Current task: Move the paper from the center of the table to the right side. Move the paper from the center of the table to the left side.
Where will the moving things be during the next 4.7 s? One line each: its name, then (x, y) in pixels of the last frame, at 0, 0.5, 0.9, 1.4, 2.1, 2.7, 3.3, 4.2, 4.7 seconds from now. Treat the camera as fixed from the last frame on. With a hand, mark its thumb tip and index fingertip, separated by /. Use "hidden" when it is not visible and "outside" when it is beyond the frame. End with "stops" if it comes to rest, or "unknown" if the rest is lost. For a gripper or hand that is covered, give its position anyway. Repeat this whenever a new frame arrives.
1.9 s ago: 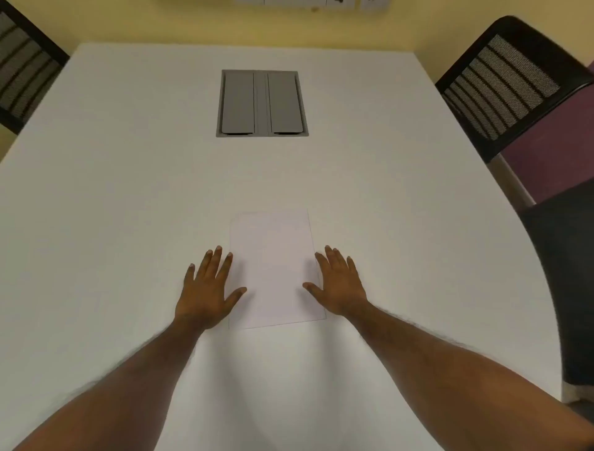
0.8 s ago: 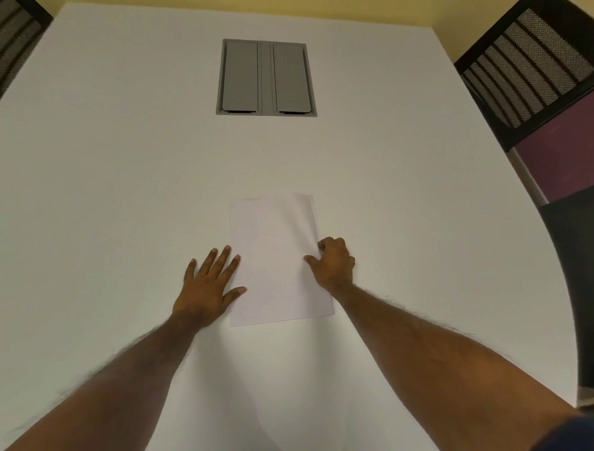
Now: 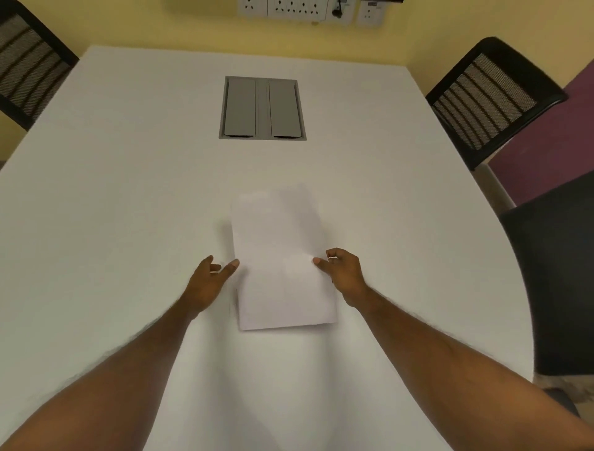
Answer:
white paper sheet: (282, 259) (294, 302) (352, 343) (432, 337) (456, 324) (449, 293) (432, 282) (423, 280) (421, 272)
left hand: (237, 260)/(215, 259) (246, 298)/(252, 303) (298, 339)/(301, 341) (373, 320)/(368, 338) (396, 290)/(398, 305) (413, 305)/(381, 285) (407, 307)/(390, 294) (398, 311)/(376, 287) (377, 320)/(351, 294)
right hand: (313, 263)/(323, 261) (338, 300)/(340, 297) (398, 332)/(397, 330) (471, 327)/(465, 324) (502, 322)/(497, 326) (491, 269)/(485, 265) (459, 250)/(454, 245) (448, 284)/(449, 256) (444, 294)/(443, 264)

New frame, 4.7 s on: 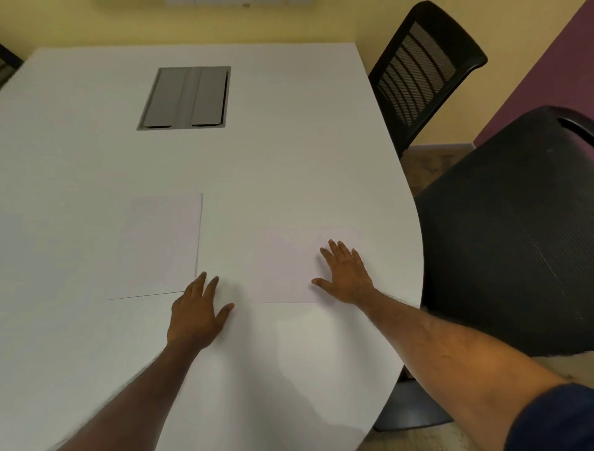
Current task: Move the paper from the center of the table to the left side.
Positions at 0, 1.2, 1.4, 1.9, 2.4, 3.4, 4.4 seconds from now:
white paper sheet: (160, 245) (160, 245) (160, 245) (160, 245) (163, 245) (159, 239) (87, 259)
left hand: (231, 303)/(214, 278) (98, 270)/(91, 243) (117, 255)/(111, 228) (126, 254)/(122, 226) (126, 254)/(121, 226) (123, 252)/(119, 225) (42, 251)/(40, 263)
right hand: (314, 277)/(324, 246) (180, 256)/(199, 229) (179, 246)/(203, 225) (177, 240)/(203, 223) (185, 236)/(204, 229) (190, 227)/(197, 226) (127, 248)/(132, 255)

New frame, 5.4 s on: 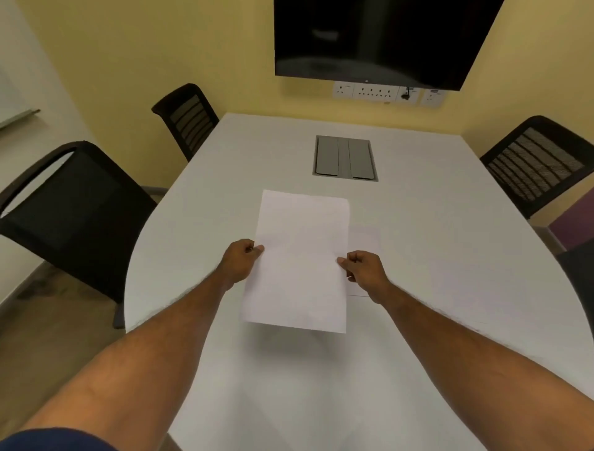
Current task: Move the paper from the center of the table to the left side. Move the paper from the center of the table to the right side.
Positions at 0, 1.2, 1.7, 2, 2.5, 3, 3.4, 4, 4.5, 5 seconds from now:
white paper sheet: (300, 261) (237, 236) (228, 230) (229, 235) (223, 239) stops
left hand: (260, 246)/(251, 257) (178, 212)/(185, 228) (177, 216)/(179, 216) (186, 221)/(186, 217) (191, 253)/(197, 229) (191, 252)/(198, 228) (191, 251)/(197, 226) (201, 246)/(206, 228) (236, 274)/(242, 249) (288, 292)/(287, 264)
right hand: (338, 261)/(346, 268) (254, 249)/(257, 253) (228, 244)/(228, 248) (217, 247)/(218, 250) (216, 252)/(223, 264) (224, 249)/(247, 235) (227, 251)/(249, 235) (263, 269)/(287, 251) (318, 313)/(347, 287) (357, 328)/(382, 298)

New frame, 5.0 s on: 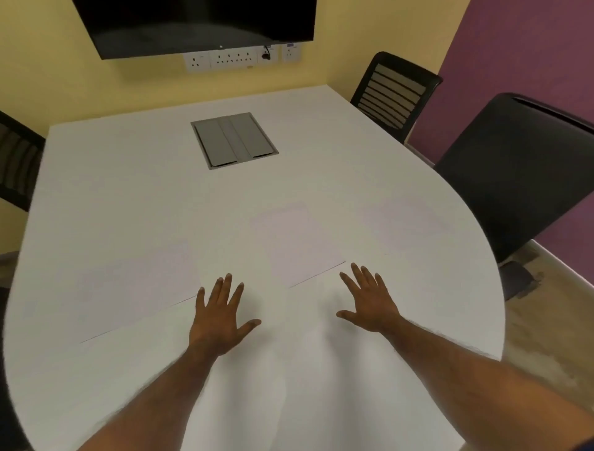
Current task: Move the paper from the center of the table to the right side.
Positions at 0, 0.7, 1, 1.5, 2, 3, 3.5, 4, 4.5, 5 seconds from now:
white paper sheet: (296, 244) (296, 244) (296, 244) (296, 244) (295, 244) (303, 236) (304, 221) (280, 238) (242, 274) (160, 304)
left hand: (258, 316)/(238, 284) (284, 272)/(265, 251) (283, 267)/(264, 245) (280, 261)/(265, 241) (281, 261)/(265, 240) (282, 259)/(263, 240) (271, 228)/(270, 239) (238, 239)/(240, 239) (183, 267)/(190, 270) (87, 297)/(99, 298)
right hand: (337, 310)/(344, 270) (341, 263)/(342, 240) (325, 248)/(331, 226) (311, 243)/(326, 230) (309, 234)/(322, 228) (328, 220)/(330, 219) (329, 212)/(332, 211) (317, 232)/(320, 232) (286, 263)/(293, 271) (215, 283)/(226, 291)

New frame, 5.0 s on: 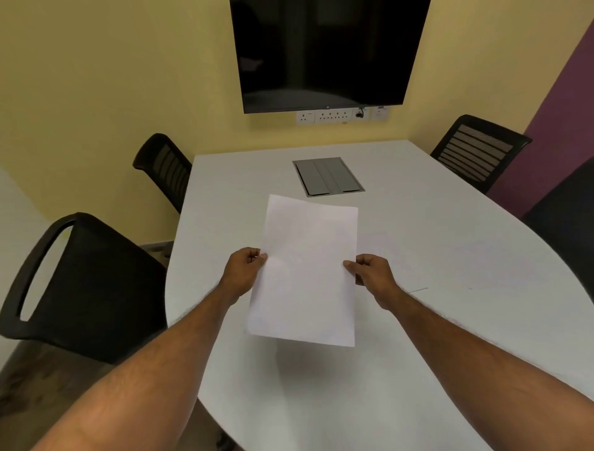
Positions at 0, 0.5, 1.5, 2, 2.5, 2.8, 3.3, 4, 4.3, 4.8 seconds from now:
white paper sheet: (305, 271) (238, 272) (172, 224) (147, 202) (153, 183) (154, 173) (174, 168) (208, 157) (219, 164) (235, 182)
left hand: (264, 255)/(268, 258) (203, 247)/(207, 251) (152, 202)/(157, 203) (135, 180)/(142, 182) (148, 162)/(156, 162) (152, 154)/(161, 154) (170, 146)/(177, 145) (205, 140)/(208, 138) (218, 148)/(222, 148) (231, 167)/(239, 165)
right hand: (344, 264)/(349, 272) (276, 274)/(279, 283) (193, 230)/(192, 236) (161, 206)/(155, 212) (160, 188)/(156, 192) (158, 179)/(150, 181) (178, 173)/(175, 177) (209, 159)/(209, 163) (219, 167)/(219, 169) (238, 183)/(241, 185)

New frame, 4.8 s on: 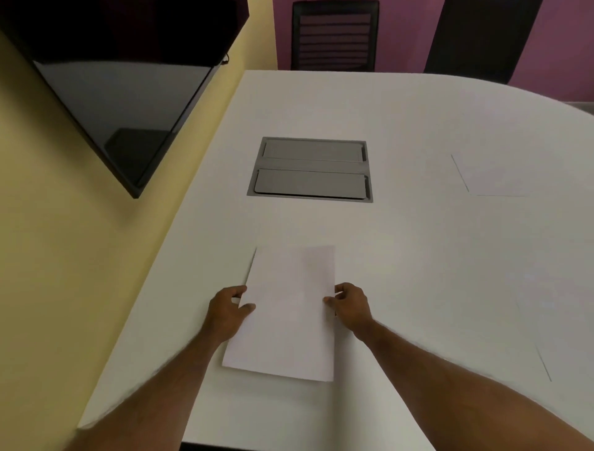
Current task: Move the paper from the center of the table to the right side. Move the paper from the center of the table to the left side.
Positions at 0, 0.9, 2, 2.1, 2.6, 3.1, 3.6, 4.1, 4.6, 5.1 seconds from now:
left hand: (254, 308)/(244, 290) (259, 319)/(249, 286) (260, 337)/(248, 298) (259, 335)/(245, 297) (282, 337)/(266, 291) (360, 388)/(310, 335) outside/(473, 412) outside outside outside
right hand: (326, 300)/(330, 295) (305, 316)/(318, 282) (333, 336)/(338, 301) (336, 336)/(341, 300) (387, 334)/(392, 291) (527, 365)/(533, 302) outside outside outside outside

